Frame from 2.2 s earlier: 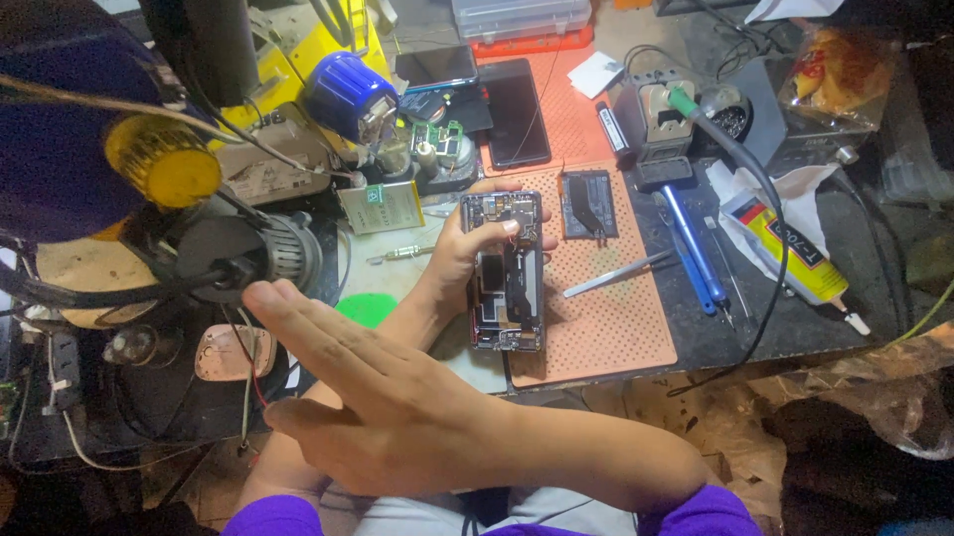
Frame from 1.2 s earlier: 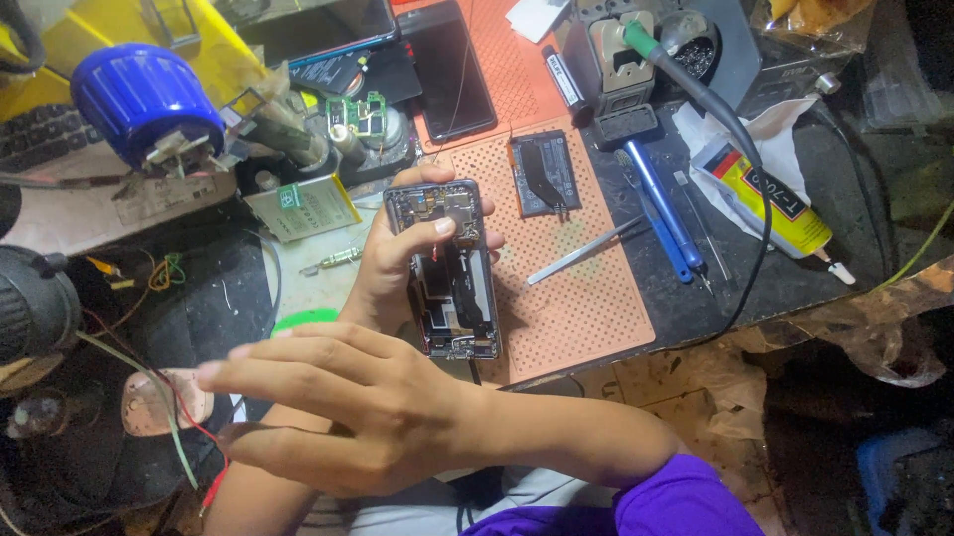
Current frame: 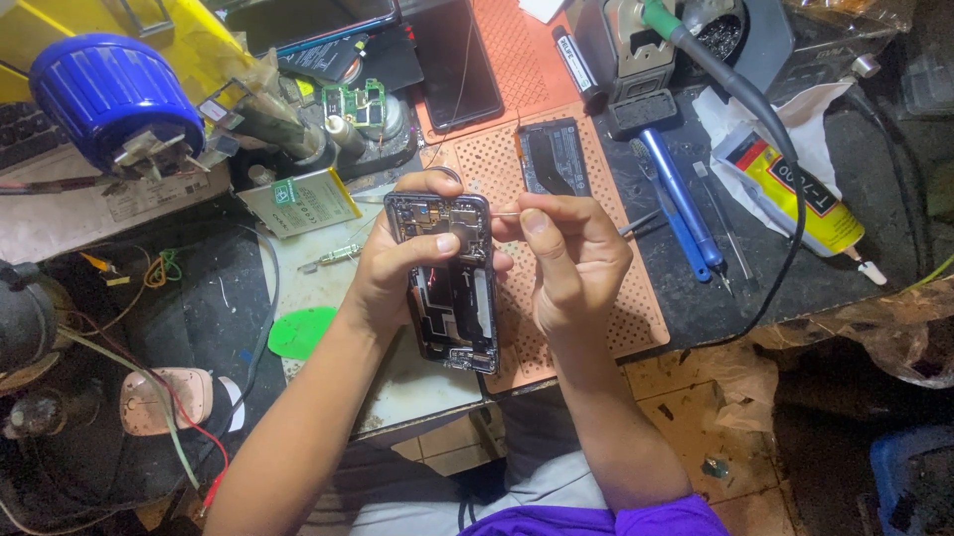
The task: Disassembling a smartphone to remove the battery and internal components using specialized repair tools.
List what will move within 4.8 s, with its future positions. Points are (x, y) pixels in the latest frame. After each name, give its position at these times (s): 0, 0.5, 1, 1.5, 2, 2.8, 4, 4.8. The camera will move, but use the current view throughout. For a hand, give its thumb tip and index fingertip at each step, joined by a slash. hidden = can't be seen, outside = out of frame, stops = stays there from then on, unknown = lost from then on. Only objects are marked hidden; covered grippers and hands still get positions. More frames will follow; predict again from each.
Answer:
left hand: (455, 253)/(453, 196) (456, 252)/(457, 195) (456, 254)/(458, 195) (459, 255)/(463, 196) (456, 258)/(460, 199) (455, 257)/(459, 198) (468, 258)/(470, 196) (472, 263)/(472, 198)
right hand: (534, 217)/(529, 200) (533, 217)/(529, 200) (532, 219)/(530, 203) (539, 220)/(535, 205) (535, 223)/(530, 209) (532, 225)/(530, 213) (527, 225)/(526, 219) (527, 221)/(524, 221)

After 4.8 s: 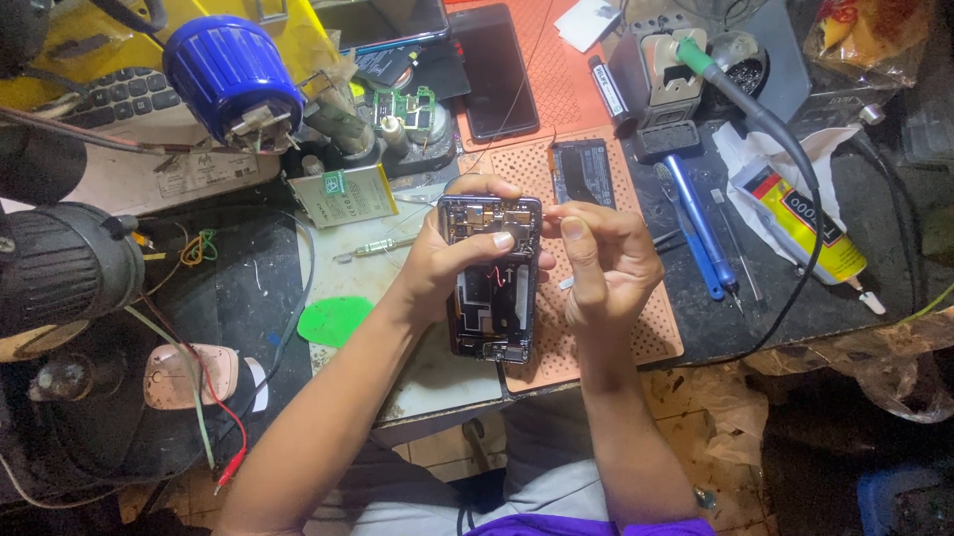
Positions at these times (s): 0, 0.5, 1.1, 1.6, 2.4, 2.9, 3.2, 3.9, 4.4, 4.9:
opened smartphone with exposed internals: (490, 278) (494, 282) (496, 280) (499, 283) (492, 281) (489, 281) (500, 280) (492, 297) stops
small thin blade: (555, 217) (564, 221) (563, 222) (569, 220) (561, 217) (558, 216) (577, 205) (561, 236) (554, 243) (571, 240)
left hand: (522, 253)/(525, 195) (521, 253)/(527, 193) (526, 259)/(539, 192) (518, 251)/(530, 187) (528, 255)/(540, 192) (525, 257)/(537, 195) (534, 248)/(540, 188) (504, 250)/(518, 196) (494, 259)/(512, 203) (496, 254)/(512, 200)
right hand: (571, 221)/(568, 220) (585, 227)/(584, 223) (577, 228)/(580, 226) (593, 225)/(592, 223) (580, 219)/(577, 219) (575, 218)/(573, 218) (585, 210)/(600, 191) (584, 242)/(598, 248) (576, 247)/(590, 255) (603, 245)/(613, 252)

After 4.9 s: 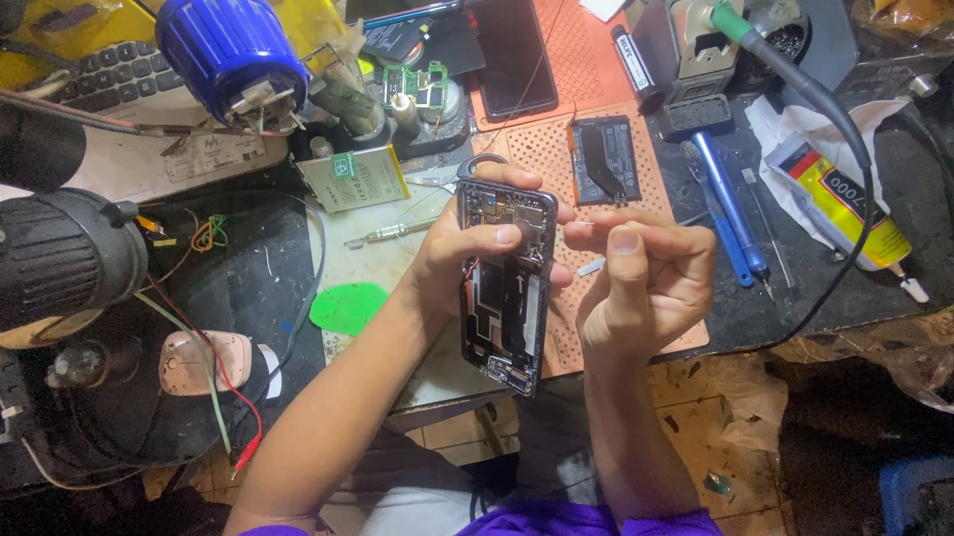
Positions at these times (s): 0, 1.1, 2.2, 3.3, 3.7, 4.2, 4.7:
left hand: (512, 240)/(530, 182) (520, 244)/(539, 184) (523, 244)/(540, 183) (526, 244)/(542, 182) (525, 242)/(542, 183) (527, 244)/(546, 183) (531, 246)/(550, 183)
right hand: (629, 230)/(639, 237) (614, 224)/(625, 234) (606, 230)/(618, 238) (603, 231)/(618, 237) (595, 234)/(609, 240) stops

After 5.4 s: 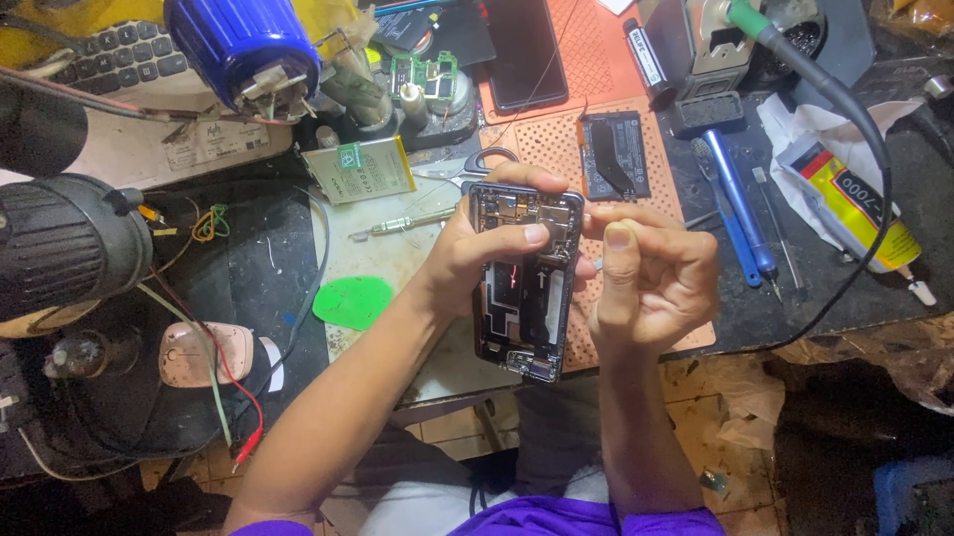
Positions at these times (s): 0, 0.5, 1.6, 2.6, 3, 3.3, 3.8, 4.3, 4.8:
opened smartphone with exposed internals: (523, 281) (519, 272) (498, 243) (492, 288) (487, 282) (491, 273) (512, 266) (517, 263) (516, 258)
thin metal pry card: hidden hidden hidden (361, 83) (635, 162) (602, 261) (616, 240) (620, 239) (618, 230)
small thin blade: (598, 222) (615, 205) hidden hidden hidden hidden hidden hidden hidden
left hand: (550, 242)/(569, 184) (537, 221)/(547, 167) (509, 199)/(520, 143) (496, 266)/(521, 220) (490, 248)/(509, 199) (495, 245)/(510, 198) (523, 238)/(531, 193) (527, 238)/(538, 192) (537, 231)/(543, 189)
right hand: (616, 226)/(625, 233) (643, 206)/(650, 214) (676, 253)/(657, 218) (390, 95)/(417, 107) (611, 164)/(605, 158) (571, 268)/(576, 254) (587, 241)/(584, 243) (591, 238)/(588, 240) (591, 229)/(588, 230)

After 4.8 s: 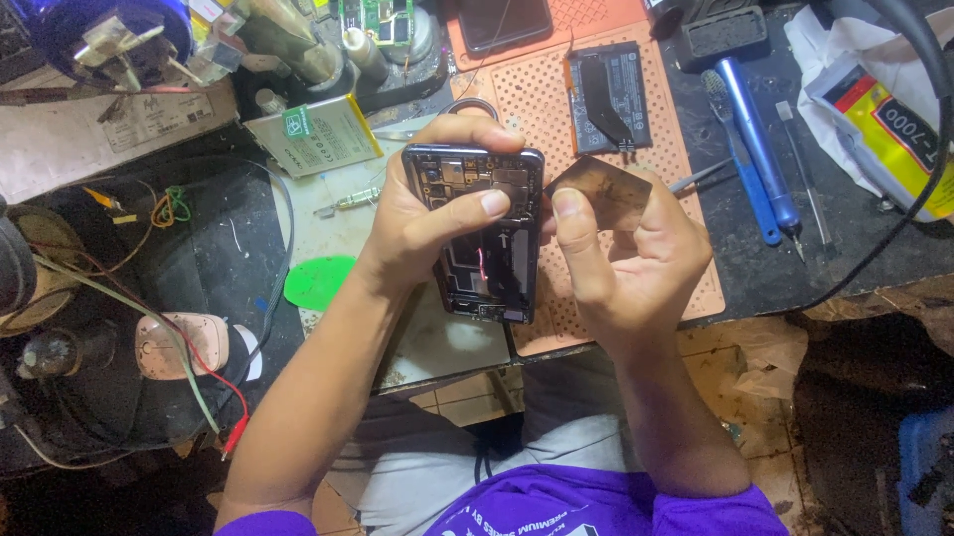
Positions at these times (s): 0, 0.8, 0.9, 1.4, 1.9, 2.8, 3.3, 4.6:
opened smartphone with exposed internals: (480, 234) (464, 225) (464, 220) (469, 209) (479, 230) (479, 234) (475, 238) (486, 231)
thin metal pry card: (602, 192) (580, 176) (583, 169) (564, 188) (601, 186) (605, 192) (603, 202) (589, 222)
left hand: (501, 200)/(508, 148) (484, 187)/(483, 134) (481, 184)/(483, 130) (490, 182)/(481, 126) (489, 197)/(489, 137) (494, 209)/(499, 153) (495, 212)/(500, 160) (506, 204)/(504, 147)
right hand: (568, 194)/(567, 194) (542, 175)/(546, 181) (543, 171)/(545, 177) (542, 174)/(549, 176) (558, 180)/(556, 192) (562, 190)/(564, 189) (559, 196)/(568, 191) (563, 198)/(575, 195)

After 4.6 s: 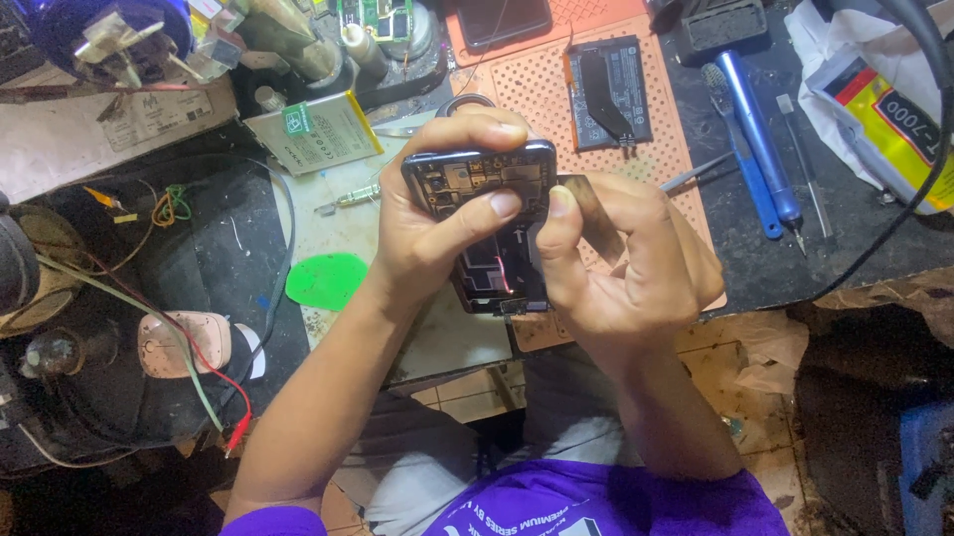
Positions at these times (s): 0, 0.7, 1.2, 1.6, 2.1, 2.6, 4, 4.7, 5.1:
opened smartphone with exposed internals: (487, 226) (487, 244) (490, 237) (491, 241) (473, 252) (482, 252) (467, 250) (483, 250) (493, 242)
thin metal pry card: (590, 216) (619, 192) (623, 194) (623, 192) (605, 219) (614, 214) (621, 215) (613, 209) (622, 203)
left hand: (507, 199)/(505, 142) (497, 210)/(503, 154) (510, 214)/(514, 159) (513, 212)/(518, 163) (476, 219)/(486, 155) (490, 223)/(499, 164) (463, 203)/(472, 141) (496, 222)/(502, 165) (510, 220)/(519, 151)
right hand: (564, 193)/(576, 190) (568, 190)/(561, 205) (578, 188)/(577, 196) (579, 187)/(581, 186) (552, 220)/(545, 206) (561, 217)/(559, 209) (582, 219)/(587, 217) (574, 214)/(569, 208) (574, 209)/(571, 200)

